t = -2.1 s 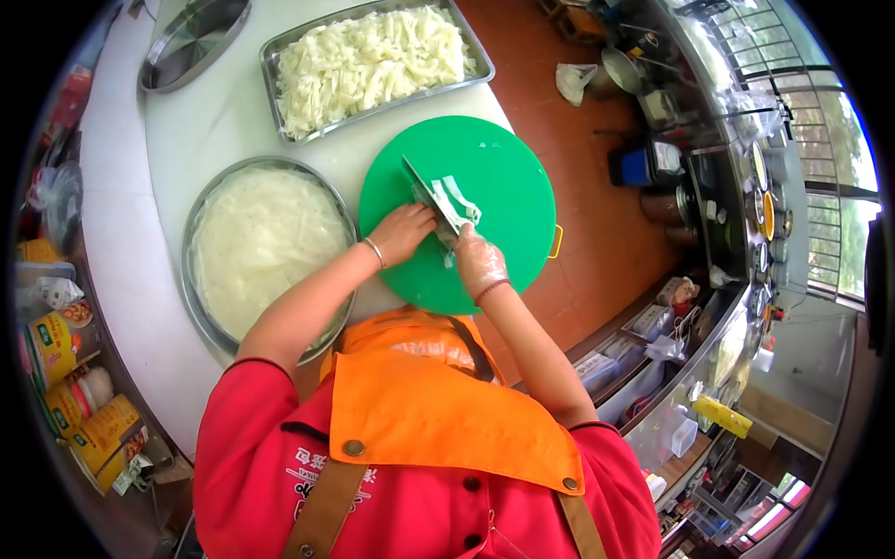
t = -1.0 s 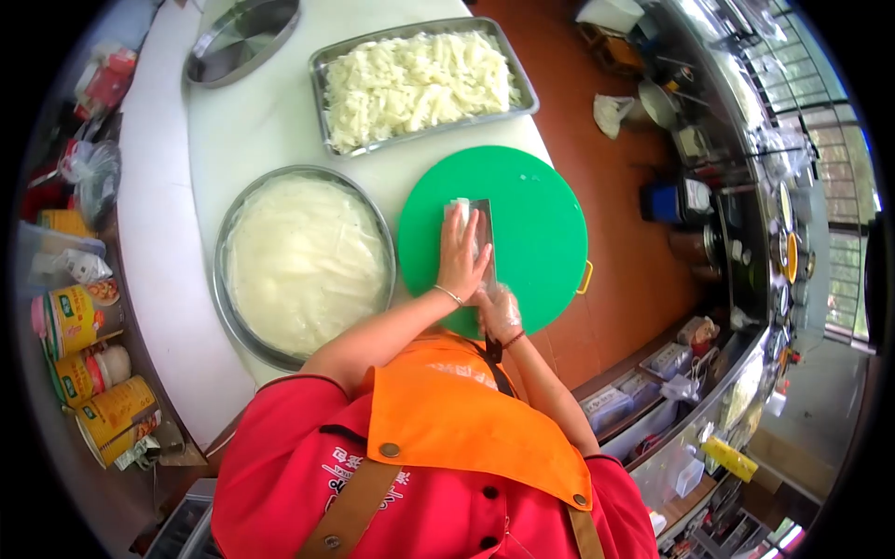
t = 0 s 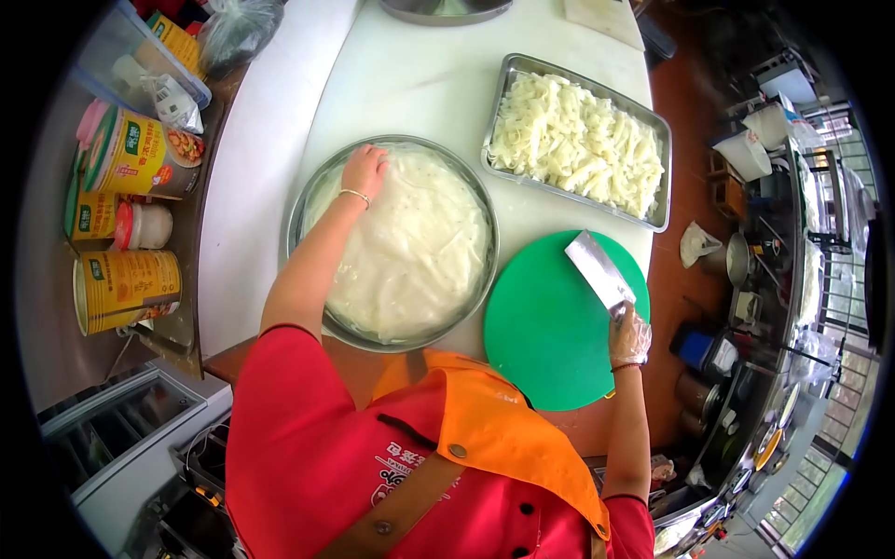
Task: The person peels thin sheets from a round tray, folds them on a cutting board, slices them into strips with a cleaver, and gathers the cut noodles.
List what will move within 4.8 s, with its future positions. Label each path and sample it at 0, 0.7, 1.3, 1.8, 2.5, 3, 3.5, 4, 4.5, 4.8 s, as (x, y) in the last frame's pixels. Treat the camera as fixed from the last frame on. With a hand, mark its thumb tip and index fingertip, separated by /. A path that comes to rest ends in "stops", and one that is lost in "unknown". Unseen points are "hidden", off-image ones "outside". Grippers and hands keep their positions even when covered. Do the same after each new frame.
thin translucent noodle sheet: (399, 240) (393, 259) (385, 284) (391, 302) (404, 302) (440, 358) (608, 427) (586, 370) (558, 358) (540, 342)
left hand: (384, 164)/(384, 155) (402, 186)/(395, 184) (350, 256)/(349, 249) (381, 339)/(378, 334) (352, 287)/(346, 290) (360, 311)/(356, 312) (527, 315)/(519, 312) (504, 333)/(510, 331) (428, 221)/(432, 211) (389, 165)/(385, 158)
right hand: (614, 319)/(625, 303) (520, 280)/(519, 266) (440, 232)/(441, 233) (481, 259)/(485, 251) (464, 248)/(465, 249) (528, 336)/(524, 331) (667, 390)/(665, 387) (626, 371)/(622, 372) (615, 369)/(612, 369) (575, 357)/(575, 353)

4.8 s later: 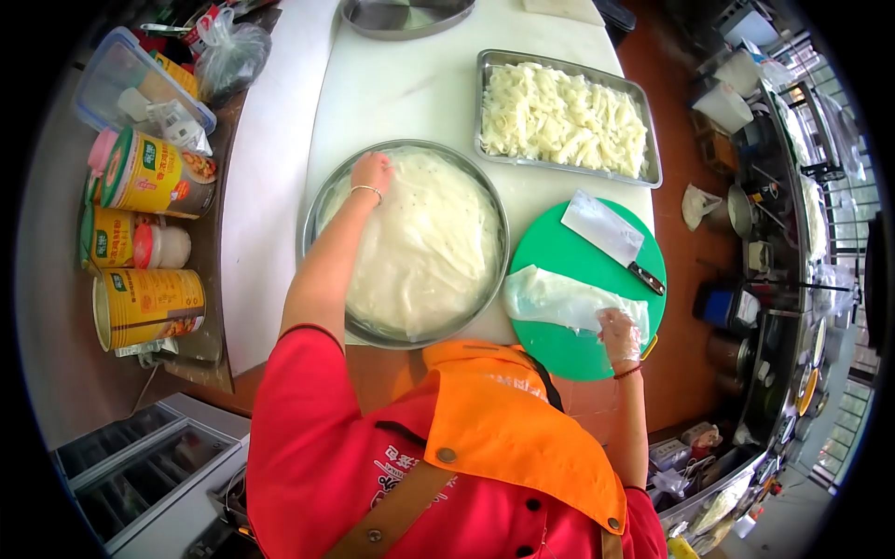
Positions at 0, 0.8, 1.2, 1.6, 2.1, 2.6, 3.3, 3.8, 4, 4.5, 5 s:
thin translucent noodle sheet: (413, 240) (408, 235) (400, 247) (401, 257) (411, 285) (417, 278) (428, 295) (605, 297) (616, 324) (594, 317) (586, 313)
left hand: (390, 171)/(385, 164) (403, 167)/(394, 164) (424, 207)/(416, 201) (374, 242)/(371, 227) (391, 313)/(390, 309) (369, 274)/(361, 266) (389, 291)/(385, 291) (514, 291)/(508, 288) (566, 320)/(561, 310) (552, 296)/(551, 280) (527, 278)/(539, 262)
right hand: (602, 319)/(601, 316) (537, 266)/(536, 262) (445, 214)/(440, 194) (432, 217)/(425, 217) (484, 283)/(481, 282) (470, 228)/(470, 216) (469, 288)/(465, 287) (681, 320)/(679, 314) (683, 342)/(684, 338) (663, 306)/(666, 308) (644, 279)/(646, 277)

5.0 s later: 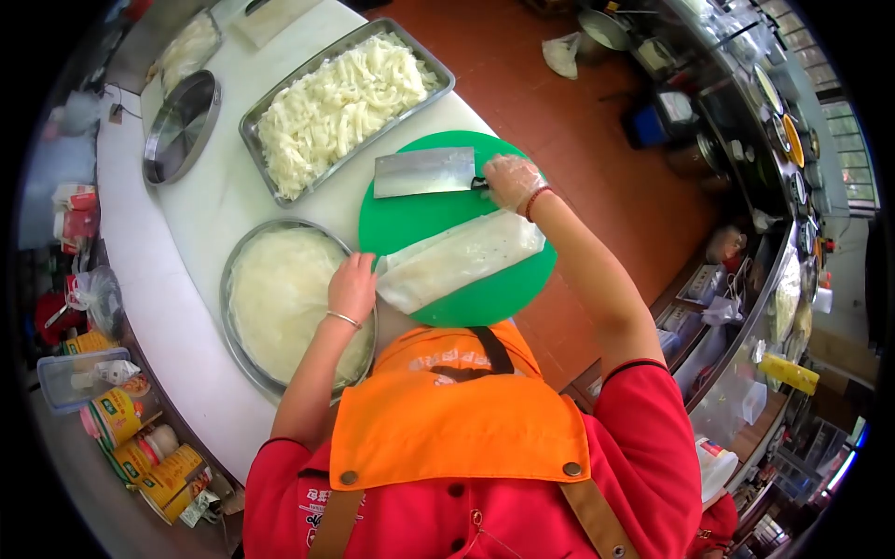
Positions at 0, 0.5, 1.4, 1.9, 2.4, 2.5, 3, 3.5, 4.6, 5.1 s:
steel cleaver with dark handle: (431, 172) (556, 226) (537, 232) (530, 232) (524, 241) (517, 236) (502, 244) (495, 243) (468, 243) (456, 257)
thin translucent noodle sheet: (460, 259) (435, 265) stops
left hand: (376, 277)/(373, 258) (516, 186)/(527, 177) (521, 201)/(521, 194) (508, 200)/(506, 194) (501, 206)/(499, 202) (496, 213)/(494, 209) (479, 217)/(477, 207) (470, 222)/(467, 213) (437, 220)/(433, 211) (428, 237)/(424, 224)
right hand: (491, 184)/(495, 179) (575, 280)/(585, 274) (563, 286)/(571, 287) (553, 279)/(562, 281) (545, 287)/(557, 289) (539, 295)/(550, 297) (526, 288)/(542, 293) (514, 292)/(532, 293) (490, 296)/(501, 280) (480, 309)/(496, 303)

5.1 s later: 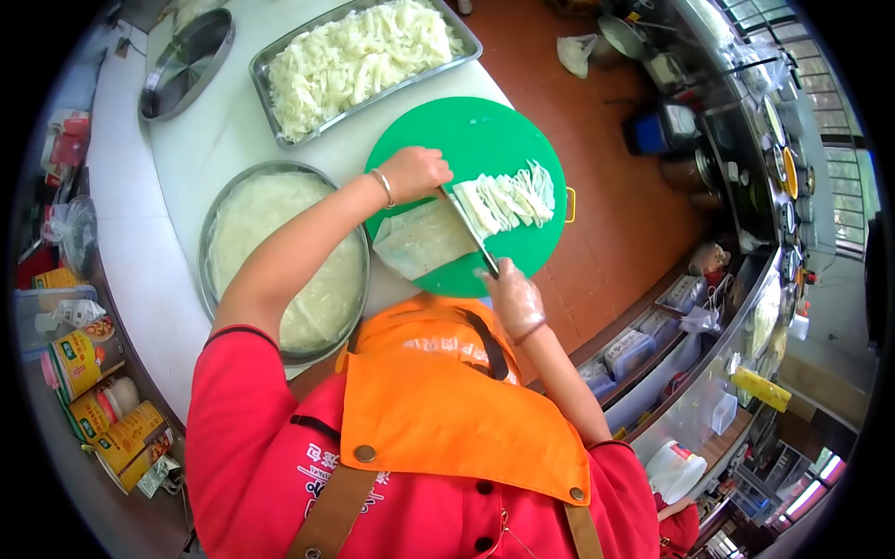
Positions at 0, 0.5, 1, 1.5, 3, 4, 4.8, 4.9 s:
steel cleaver with dark handle: (464, 218) (462, 221) (449, 220) (440, 235) (411, 254) (445, 210) (435, 214) (426, 225)
thin translucent noodle sheet: (424, 238) (424, 238) (424, 238) (424, 238) (424, 238) (416, 251) (439, 224) (443, 225)
large bunch of white noodle strips: (506, 200) (506, 200) (506, 200) (506, 200) (506, 200) (481, 216) (464, 223) (464, 223)
left hand: (440, 192)/(438, 178) (435, 199)/(431, 184) (423, 202)/(420, 186) (417, 217)/(412, 199) (388, 236)/(382, 216) (394, 258)/(383, 250) (403, 231)/(407, 212) (410, 247)/(420, 230)
right hand: (486, 272)/(502, 268) (483, 279)/(503, 278) (472, 276)/(492, 275) (461, 286)/(482, 287) (438, 300)/(459, 295) (479, 272)/(495, 270) (474, 278)/(495, 279) (473, 282)/(495, 281)

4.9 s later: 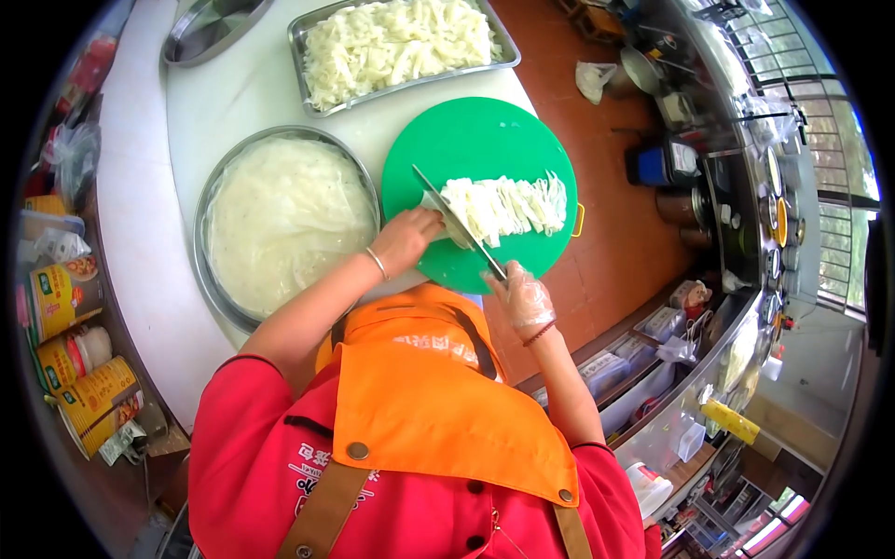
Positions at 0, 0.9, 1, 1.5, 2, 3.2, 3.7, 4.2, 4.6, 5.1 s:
steel cleaver with dark handle: (449, 214) (431, 194) (432, 206) (433, 207) (531, 191) (486, 187) (382, 29) (388, 3) (398, 45) (476, 131)
thin translucent noodle sheet: (442, 224) (427, 214) (428, 219) (429, 224) hidden hidden hidden hidden hidden hidden
large bunch of white noodle strips: (505, 207) (505, 207) (505, 207) (505, 207) (505, 207) (465, 184) (351, 34) (348, 38) hidden hidden
left hand: (428, 233)/(440, 218) (417, 240)/(431, 230) (413, 240)/(427, 230) (411, 245)/(426, 235) (409, 237)/(408, 215) (484, 181)/(451, 173) (356, 27)/(341, 40) (329, 39)/(315, 36) (329, 68)/(321, 53) (222, 192)/(217, 188)
right hand: (488, 276)/(508, 279) (461, 262)/(481, 261) (465, 269)/(486, 266) (464, 272)/(484, 273) (537, 262)/(544, 267) (500, 250)/(501, 265) (396, 71)/(413, 88) (405, 36)/(421, 36) (446, 94)/(461, 89) (529, 168)/(540, 157)

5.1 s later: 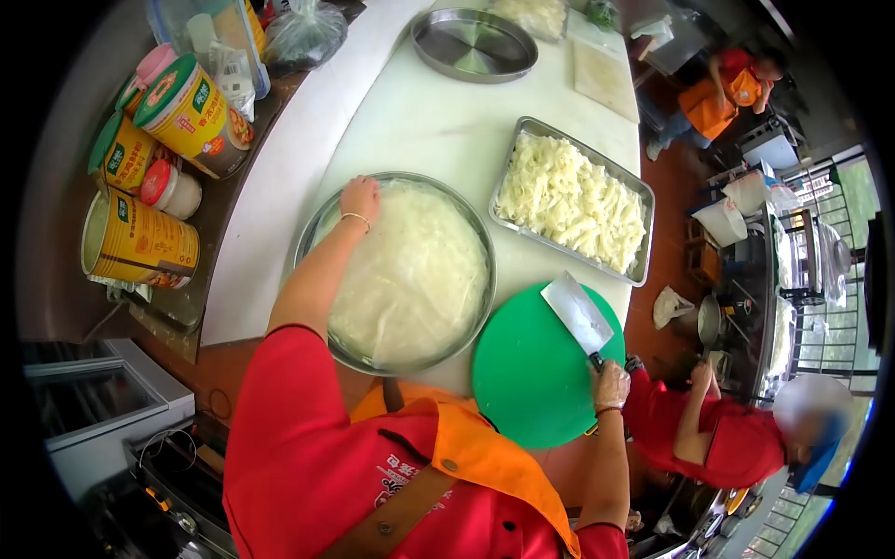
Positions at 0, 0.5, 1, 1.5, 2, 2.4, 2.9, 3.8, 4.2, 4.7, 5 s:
left hand: (377, 195)/(376, 188) (404, 187)/(398, 189) (402, 189)/(394, 184) (407, 189)/(402, 188) (412, 190)/(406, 188) (408, 190)/(403, 187) (419, 191)/(416, 187) (423, 189)/(420, 189) stops
right hand: (595, 369)/(608, 367) (594, 365)/(602, 357) (572, 359)/(576, 347) (555, 363)/(558, 356) (552, 361)/(546, 356) stops

